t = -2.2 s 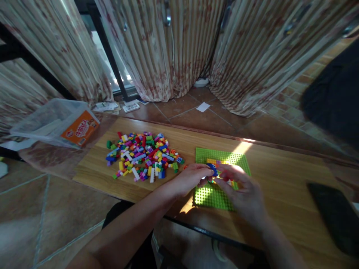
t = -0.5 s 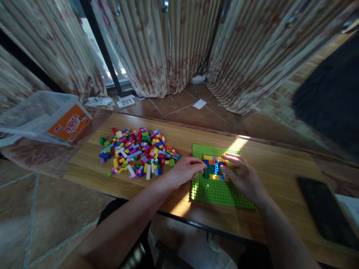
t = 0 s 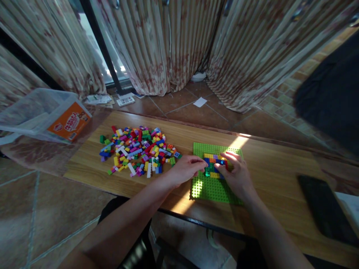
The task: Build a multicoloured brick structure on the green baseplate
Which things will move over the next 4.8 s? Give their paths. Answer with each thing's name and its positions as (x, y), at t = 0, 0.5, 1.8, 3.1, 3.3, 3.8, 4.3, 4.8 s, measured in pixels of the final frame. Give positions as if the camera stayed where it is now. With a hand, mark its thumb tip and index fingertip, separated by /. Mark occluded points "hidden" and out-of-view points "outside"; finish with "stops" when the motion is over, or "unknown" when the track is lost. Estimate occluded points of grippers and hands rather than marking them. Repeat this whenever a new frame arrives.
grey brick: hidden hidden hidden hidden hidden hidden (206, 168) (223, 169)
left hand: (208, 164)/(209, 168) (208, 163)/(208, 168) (203, 166)/(204, 160) (203, 174)/(210, 169) (204, 174)/(211, 168) (205, 156)/(206, 152) (204, 149)/(215, 155) (210, 163)/(211, 159)
right hand: (217, 163)/(220, 156) (217, 164)/(219, 156) (222, 167)/(222, 164) (218, 169)/(215, 175) (218, 169)/(215, 175) (229, 161)/(227, 163) (204, 173)/(205, 162) (223, 172)/(222, 163)

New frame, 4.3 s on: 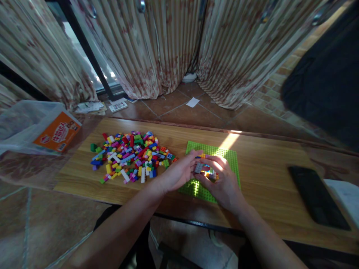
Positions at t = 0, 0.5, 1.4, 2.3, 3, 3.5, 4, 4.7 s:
grey brick: (199, 168) (216, 167) (212, 168) (212, 168) (214, 171) hidden hidden hidden
left hand: (195, 149)/(207, 154) (202, 162)/(204, 158) (200, 167)/(202, 163) (200, 167)/(202, 164) (210, 182)/(217, 174) (211, 180)/(216, 169) stops
right hand: (198, 173)/(197, 162) (217, 170)/(215, 161) (212, 173)/(212, 163) (212, 171)/(211, 165) (217, 165)/(217, 165) (216, 165)/(216, 166) stops

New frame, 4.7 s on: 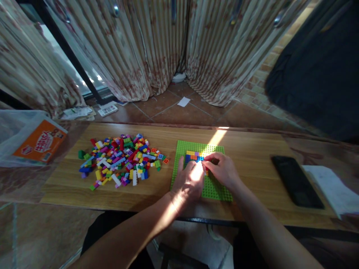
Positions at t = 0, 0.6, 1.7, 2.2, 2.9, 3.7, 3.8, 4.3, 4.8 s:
green baseplate with brick structure: (201, 170) (201, 170) (201, 170) (200, 169) (212, 166) (208, 170) stops
grey brick: hidden (203, 168) (202, 168) (207, 164) (213, 159) (210, 164) stops
left hand: (203, 176)/(206, 167) (194, 173)/(199, 169) (191, 169)/(199, 164) (174, 153)/(179, 145) (176, 156)/(181, 150) (185, 163)/(191, 159) (185, 164)/(191, 159) (182, 161)/(188, 157) (141, 156)/(152, 151)
right hand: (205, 161)/(204, 162) (204, 166)/(205, 161) (207, 161)/(208, 159) (188, 170)/(205, 150) (215, 173)/(209, 148) (208, 168)/(206, 151) (208, 168)/(206, 152) (207, 168)/(206, 150) (206, 165)/(206, 152)

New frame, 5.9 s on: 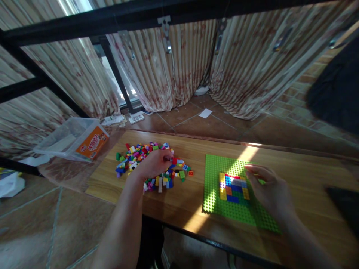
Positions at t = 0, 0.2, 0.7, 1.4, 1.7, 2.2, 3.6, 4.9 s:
red brick: (174, 161) (178, 158) (221, 183) (210, 190) (190, 173) stops
white brick: hidden hidden hidden hidden hidden hidden (238, 170) (226, 173)
left hand: (171, 162)/(173, 165) (175, 162)/(175, 167) (215, 186)/(214, 189) (175, 163)/(178, 166) (163, 165)/(172, 162) (160, 151)/(165, 150) (198, 166)/(205, 164) (218, 180)/(225, 164)
right hand: (248, 172)/(244, 170) (245, 173)/(242, 170) (220, 186)/(214, 177) (208, 193)/(203, 184) (202, 187)/(197, 178) (163, 186)/(161, 175) (239, 174)/(235, 170) (233, 175)/(222, 165)

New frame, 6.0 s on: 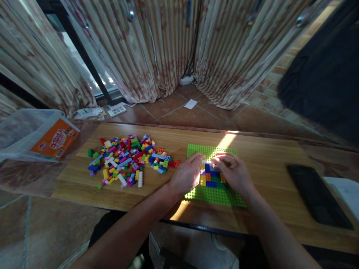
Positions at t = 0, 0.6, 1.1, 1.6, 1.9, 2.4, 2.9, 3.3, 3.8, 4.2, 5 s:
long lavender brick: (158, 156) (158, 156) (158, 156) (158, 156) (160, 157) (171, 149) (199, 161) (211, 163) (213, 166) stops
left hand: (199, 167)/(207, 158) (198, 171)/(207, 161) (200, 172)/(207, 161) (151, 156)/(157, 157) (153, 158)/(158, 159) (167, 151)/(172, 153) (192, 162)/(197, 164) (202, 163)/(205, 163) (199, 164)/(204, 159) (202, 168)/(208, 162) (204, 170)/(209, 164)
right hand: (216, 159)/(214, 163) (214, 160)/(212, 164) (210, 166)/(209, 164) (206, 162)/(204, 161) (206, 162)/(203, 161) (204, 162)/(202, 162) (207, 164)/(207, 157) (213, 165)/(209, 163) (216, 166)/(215, 166) (217, 165)/(215, 165) (219, 162)/(217, 166)

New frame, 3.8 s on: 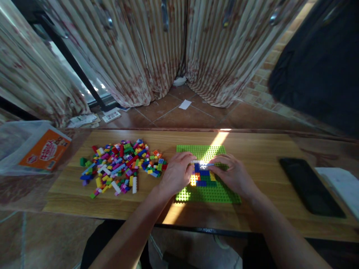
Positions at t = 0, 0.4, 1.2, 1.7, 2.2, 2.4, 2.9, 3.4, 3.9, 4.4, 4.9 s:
left hand: (192, 165)/(198, 160) (196, 169)/(202, 163) (198, 171)/(203, 164) (200, 174)/(204, 162) (200, 174)/(204, 162) (201, 173)/(205, 162) (201, 174)/(204, 163) (196, 174)/(197, 152) (193, 173)/(193, 152) (156, 163)/(166, 158) (139, 162)/(149, 160)
right hand: (210, 165)/(209, 166) (210, 165)/(209, 165) (213, 162)/(211, 166) (213, 161)/(212, 166) (212, 161)/(212, 166) (212, 162)/(212, 166) (212, 162)/(212, 166) (212, 159)/(207, 159) (204, 164)/(202, 163) (206, 163)/(204, 160) (208, 163)/(207, 160)

